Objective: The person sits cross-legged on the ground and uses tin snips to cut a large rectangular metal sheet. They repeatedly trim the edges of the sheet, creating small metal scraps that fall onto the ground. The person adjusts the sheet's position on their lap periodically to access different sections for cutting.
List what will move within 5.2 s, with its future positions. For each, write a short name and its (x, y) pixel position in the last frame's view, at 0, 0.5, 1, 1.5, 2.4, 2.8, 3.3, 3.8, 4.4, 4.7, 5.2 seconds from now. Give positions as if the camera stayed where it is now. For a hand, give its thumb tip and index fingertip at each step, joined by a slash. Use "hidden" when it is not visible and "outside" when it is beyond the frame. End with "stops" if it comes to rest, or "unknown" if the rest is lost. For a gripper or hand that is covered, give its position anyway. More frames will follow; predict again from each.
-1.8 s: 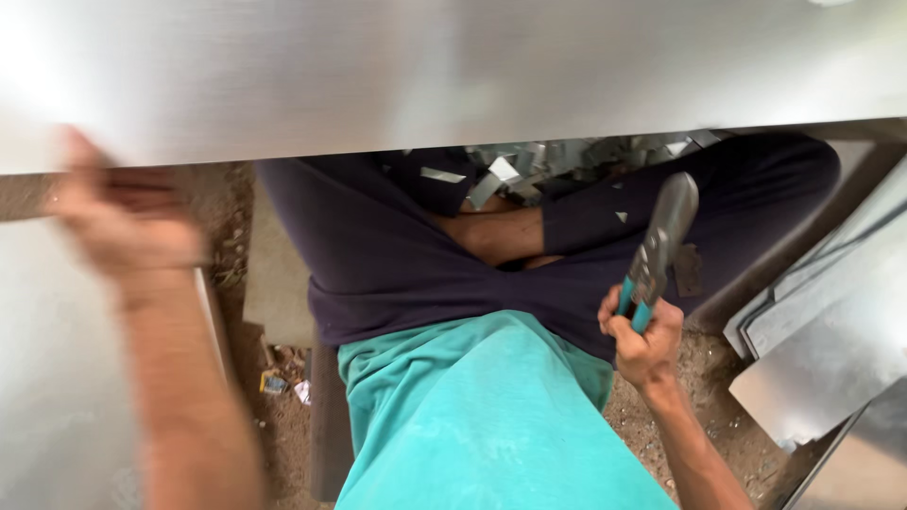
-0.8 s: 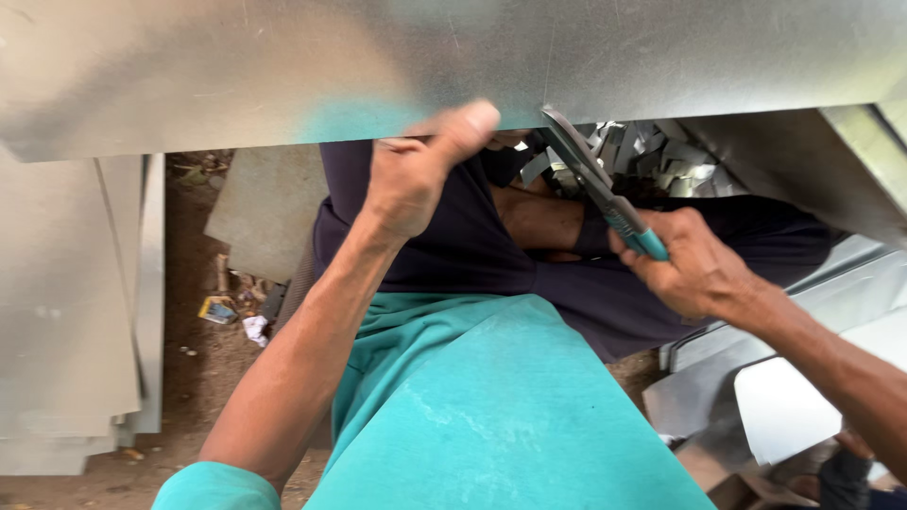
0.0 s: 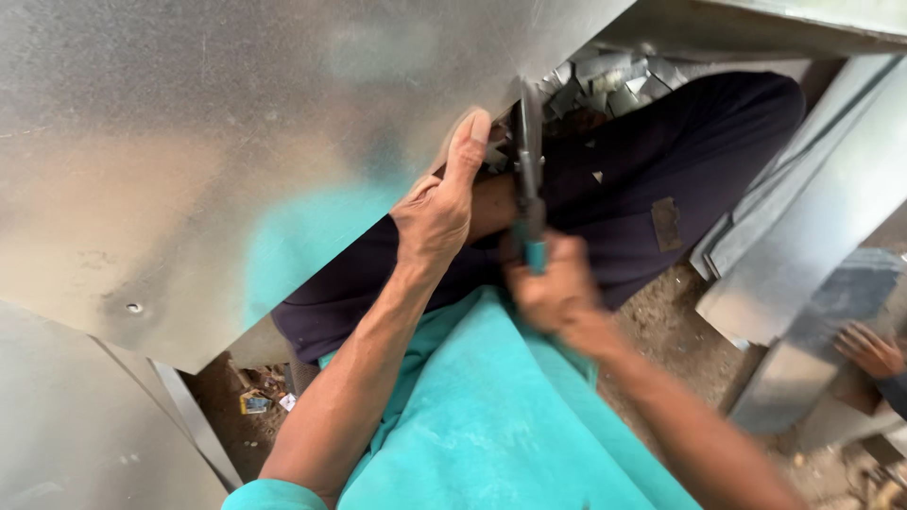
large rectangular metal sheet: (241, 135) (201, 170) (233, 133) (417, 55) (438, 22) (416, 22) (366, 4) (467, 17) (559, 31) (573, 62) (549, 67)
tin snips with teal handles: (530, 181) (549, 304) (588, 299) (588, 299) (588, 299) (588, 299) (588, 299) (585, 292) (664, 283) (653, 267) (638, 268)
small dark notched metal gauge: (666, 224) (666, 224) (664, 222) (669, 146) (662, 188) (680, 90) (675, 18) (616, 224) stops
left hand: (483, 151)/(487, 123) (476, 117)/(471, 113) (82, 300)/(77, 292) (504, 184)/(499, 214) (567, 169)/(549, 157) (557, 173)/(546, 185) (538, 152)/(524, 181) (454, 116)/(448, 144) (702, 167)/(681, 169) (696, 186)/(678, 182) (709, 182)/(688, 170)
right hand: (515, 253)/(510, 253) (598, 349)/(607, 335) (645, 222)/(659, 209) (672, 154)/(685, 138) (699, 178)/(692, 152) (695, 93)/(709, 70) (760, 34)/(745, 20) (630, 350)/(659, 295) (645, 363)/(621, 315) (635, 344)/(607, 308) (608, 338)/(594, 320)

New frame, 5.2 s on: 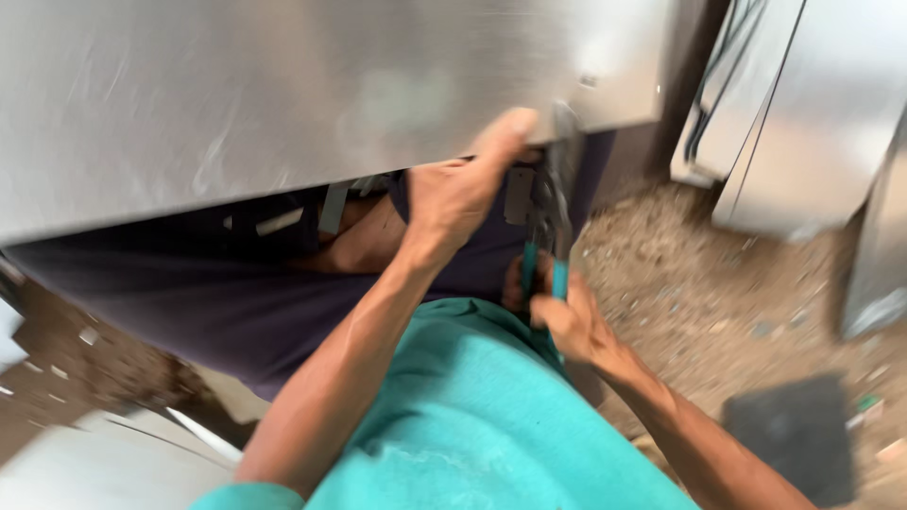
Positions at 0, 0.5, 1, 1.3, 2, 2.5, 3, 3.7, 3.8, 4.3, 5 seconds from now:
large rectangular metal sheet: (305, 92) (128, 187) (50, 226) (61, 217) (130, 174) (87, 177) (83, 188) (109, 127) (141, 104) (220, 66) (152, 129)
tin snips with teal handles: (554, 220) (381, 316) (194, 373) (236, 339) (234, 321) (276, 298) (245, 215) (379, 191) (422, 201) (478, 173) (443, 193)
left hand: (532, 126)/(525, 114) (71, 298)/(101, 292) (142, 341)/(161, 328) (153, 334)/(176, 326) (243, 319)/(253, 324) (158, 322)/(116, 325) (155, 268)/(147, 235) (238, 179)/(247, 170) (346, 146)/(353, 139) (423, 108)/(436, 95) (332, 170)/(338, 160)
right hand: (542, 304)/(525, 290) (507, 321)/(468, 303) (371, 354)/(336, 318) (383, 319)/(380, 319) (394, 303)/(398, 302) (443, 295)/(420, 281) (417, 171)/(389, 163) (476, 271)/(457, 252) (472, 298)/(446, 258) (473, 280)/(449, 250) (490, 257)/(489, 260)

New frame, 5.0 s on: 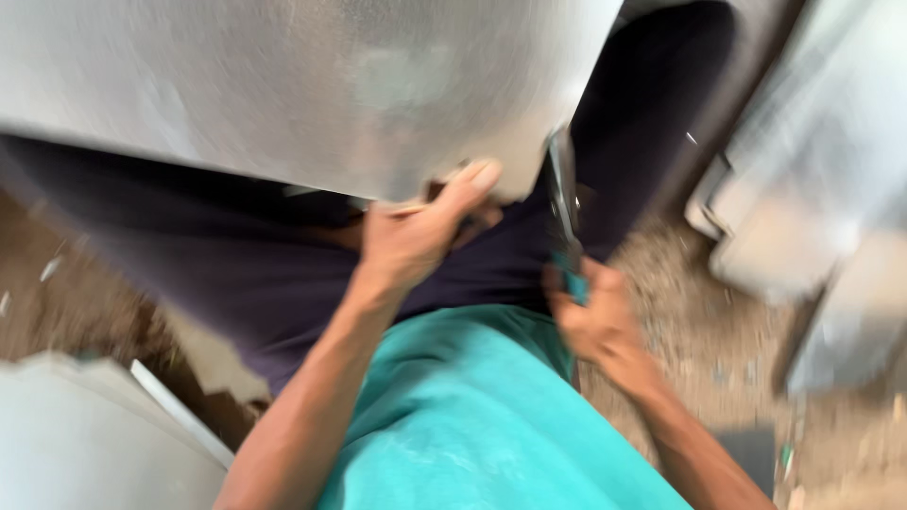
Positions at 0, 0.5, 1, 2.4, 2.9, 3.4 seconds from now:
large rectangular metal sheet: (326, 85) (192, 176) (215, 160) (189, 189) (205, 201) (205, 205)
tin snips with teal handles: (565, 220) (459, 207) (418, 179) (409, 208) (434, 174) (381, 245)
left hand: (482, 172)/(482, 163) (228, 255)/(235, 229) (226, 248)/(263, 214) (220, 254)/(229, 243) (232, 246)/(241, 235) (248, 239)/(259, 235)
right hand: (558, 285)/(554, 288) (517, 280)/(479, 256) (485, 230)/(452, 213) (467, 266)/(433, 245) (488, 216)/(479, 212) (415, 331)/(402, 317)

